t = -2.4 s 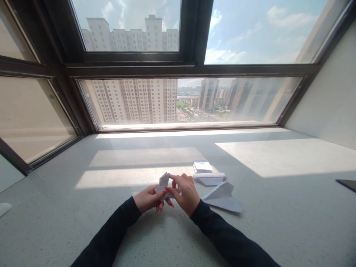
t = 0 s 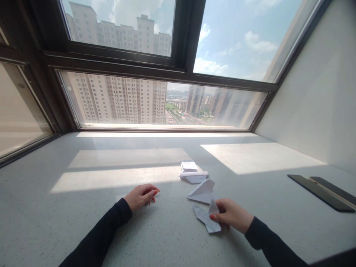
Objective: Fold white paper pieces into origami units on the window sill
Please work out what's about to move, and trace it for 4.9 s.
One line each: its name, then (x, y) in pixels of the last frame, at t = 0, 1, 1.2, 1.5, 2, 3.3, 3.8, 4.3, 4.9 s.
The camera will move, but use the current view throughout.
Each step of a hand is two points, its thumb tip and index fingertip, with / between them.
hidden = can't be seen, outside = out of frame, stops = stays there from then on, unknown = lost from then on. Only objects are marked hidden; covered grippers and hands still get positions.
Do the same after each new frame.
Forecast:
white two-pointed origami unit: (214, 210) (213, 216) (213, 216) (213, 216) (213, 216) (216, 220) (214, 214) stops
white two-pointed origami unit: (205, 220) (195, 217) (195, 217) (195, 217) (196, 219) hidden (199, 209) stops
left hand: (158, 191)/(159, 194) (155, 184)/(155, 188) (154, 183)/(154, 191) (155, 186)/(154, 193) (196, 242)/(193, 206) (216, 234)/(221, 210) (215, 234)/(209, 236) (156, 179)/(152, 190) (141, 172)/(140, 179)
right hand: (208, 218)/(209, 221) (172, 226)/(183, 224) outside/(147, 258) (153, 253)/(165, 250) unknown

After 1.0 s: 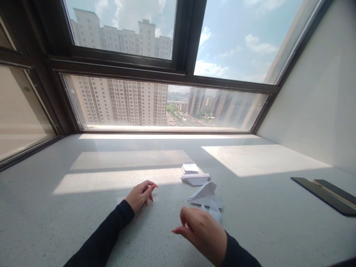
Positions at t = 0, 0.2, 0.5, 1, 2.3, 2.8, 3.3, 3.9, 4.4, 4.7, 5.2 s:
white two-pointed origami unit: (215, 214) (215, 214) (215, 214) (215, 214) (218, 223) (216, 217) stops
white two-pointed origami unit: (202, 208) (202, 208) (202, 208) (199, 222) hidden (200, 212) (201, 215) stops
left hand: (156, 186)/(157, 190) (155, 185)/(155, 193) (157, 188)/(156, 195) (199, 245)/(195, 209) (218, 238)/(224, 213) (218, 237)/(212, 239) (158, 181)/(154, 192) (143, 174)/(142, 181) (142, 174)/(141, 178) stops
right hand: (174, 229)/(185, 227) outside/(149, 261) (155, 257)/(167, 254) unknown

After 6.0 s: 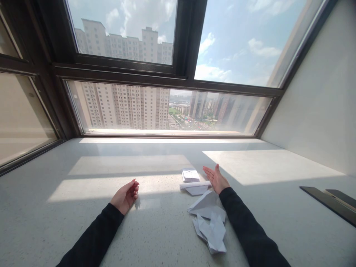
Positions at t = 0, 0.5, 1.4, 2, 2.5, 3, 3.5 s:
left hand: (137, 182)/(137, 185) (137, 182)/(137, 185) (136, 183)/(140, 179) stops

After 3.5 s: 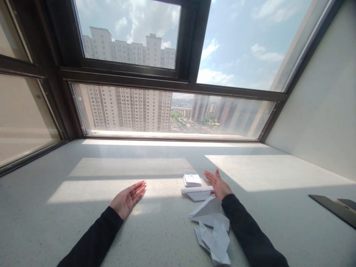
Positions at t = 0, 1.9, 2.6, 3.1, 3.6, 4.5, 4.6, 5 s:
white paper airplane: (209, 212) (173, 227) (151, 208) (151, 208) hidden hidden hidden hidden
white paper boat: (198, 194) (151, 203) (157, 194) hidden hidden hidden hidden hidden
square folded white paper: (192, 180) (156, 184) (156, 182) hidden hidden hidden hidden hidden
left hand: (138, 187)/(143, 183) outside (148, 197)/(149, 185) (153, 199)/(146, 181) (147, 194)/(144, 177) (143, 191)/(143, 181) (145, 193)/(146, 183) (149, 208)/(157, 188)
right hand: (217, 171)/(205, 173) (159, 175)/(158, 173) (165, 195)/(163, 184) (160, 200)/(164, 178) (159, 206)/(158, 188) (149, 226)/(147, 198) (155, 211)/(152, 197) (164, 194)/(162, 184)

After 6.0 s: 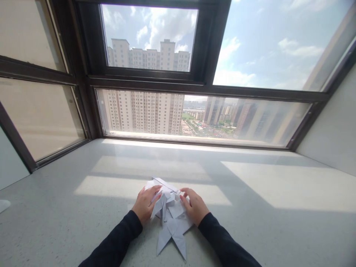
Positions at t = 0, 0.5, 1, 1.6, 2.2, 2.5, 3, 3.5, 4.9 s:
white paper airplane: hidden (169, 202) (166, 206) (164, 202) (165, 206) (162, 206) (167, 203) (157, 218) (166, 230)
white paper boat: hidden (173, 189) (173, 181) (177, 184) (173, 185) (173, 185) (180, 182) (183, 180) hidden
left hand: (159, 198)/(164, 189) (157, 201)/(160, 191) (159, 205)/(162, 192) (158, 192)/(155, 177) (163, 206)/(164, 186) (155, 197)/(157, 185) (159, 200)/(159, 187) (155, 197)/(156, 187) (167, 217)/(166, 189)
right hand: (184, 195)/(180, 192) (182, 199)/(180, 194) (186, 193)/(186, 194) (193, 187)/(192, 197) (179, 196)/(180, 195) (178, 204)/(178, 214) (174, 212)/(173, 194) (167, 229)/(165, 199) (191, 188)/(183, 187)

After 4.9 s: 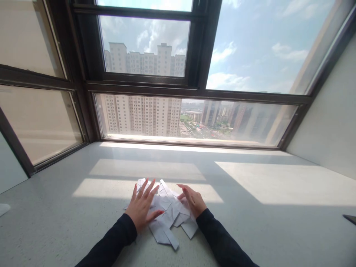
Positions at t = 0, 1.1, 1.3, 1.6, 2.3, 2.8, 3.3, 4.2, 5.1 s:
white paper boat: hidden (167, 191) (158, 192) (158, 192) hidden hidden hidden hidden hidden
square folded white paper: (190, 226) (149, 190) (149, 190) (151, 187) (145, 187) (147, 190) (141, 192) stops
left hand: (162, 215)/(162, 188) (130, 185)/(127, 174) unknown
right hand: (184, 187)/(178, 186) (180, 188)/(181, 185) (168, 200)/(165, 188) (167, 202)/(162, 191) (169, 200)/(168, 190) stops

